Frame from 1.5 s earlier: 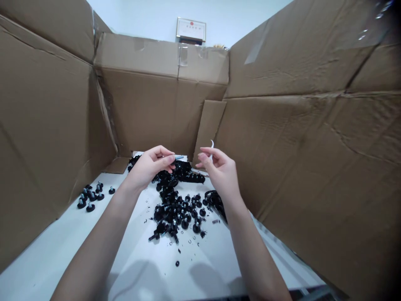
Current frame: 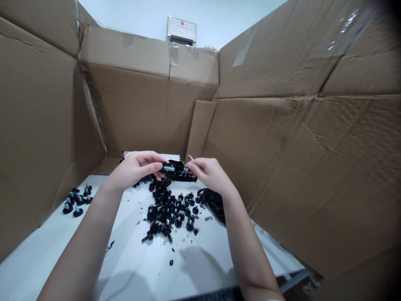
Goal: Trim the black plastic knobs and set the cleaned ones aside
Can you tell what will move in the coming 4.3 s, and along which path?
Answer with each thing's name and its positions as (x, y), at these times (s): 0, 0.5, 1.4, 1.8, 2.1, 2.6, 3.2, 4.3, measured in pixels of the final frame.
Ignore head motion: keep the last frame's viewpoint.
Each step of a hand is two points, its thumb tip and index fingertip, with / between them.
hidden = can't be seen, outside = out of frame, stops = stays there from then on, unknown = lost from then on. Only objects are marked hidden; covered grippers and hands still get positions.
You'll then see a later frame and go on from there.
black plastic knob with metal stud: (166, 168) (180, 174) (188, 165) (144, 139) (137, 145) (142, 146) (92, 182) (98, 190)
small white curved trimming tool: (190, 162) (187, 163) (198, 160) (217, 154) (230, 150) (234, 153) (232, 150) (219, 152)
left hand: (165, 164)/(167, 164) (175, 164)/(179, 176) (180, 159)/(183, 160) (139, 134)/(148, 137) (135, 140)/(143, 138) (140, 147)/(141, 141) (100, 175)/(99, 174) (148, 212)/(152, 206)
right hand: (189, 162)/(186, 169) (174, 178)/(171, 166) (186, 163)/(183, 165) (205, 155)/(200, 156) (222, 153)/(219, 152) (226, 153)/(225, 156) (224, 148)/(219, 152) (212, 150)/(206, 158)

